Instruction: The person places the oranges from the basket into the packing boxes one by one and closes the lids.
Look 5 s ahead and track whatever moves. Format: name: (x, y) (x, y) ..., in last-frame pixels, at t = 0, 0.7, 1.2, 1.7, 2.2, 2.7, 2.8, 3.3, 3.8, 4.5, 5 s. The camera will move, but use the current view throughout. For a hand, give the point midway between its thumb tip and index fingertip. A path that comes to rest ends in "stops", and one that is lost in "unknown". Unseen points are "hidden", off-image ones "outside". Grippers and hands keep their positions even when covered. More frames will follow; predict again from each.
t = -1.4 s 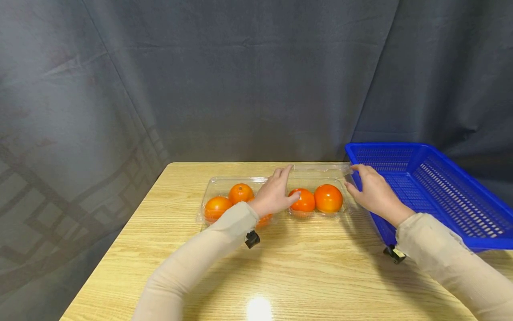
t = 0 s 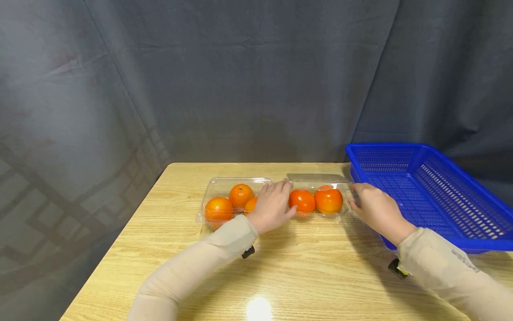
left hand: (297, 196) (296, 201) (295, 207) (294, 212) (289, 213) stops
right hand: (356, 195) (357, 203) (357, 208) (358, 212) (359, 215) stops

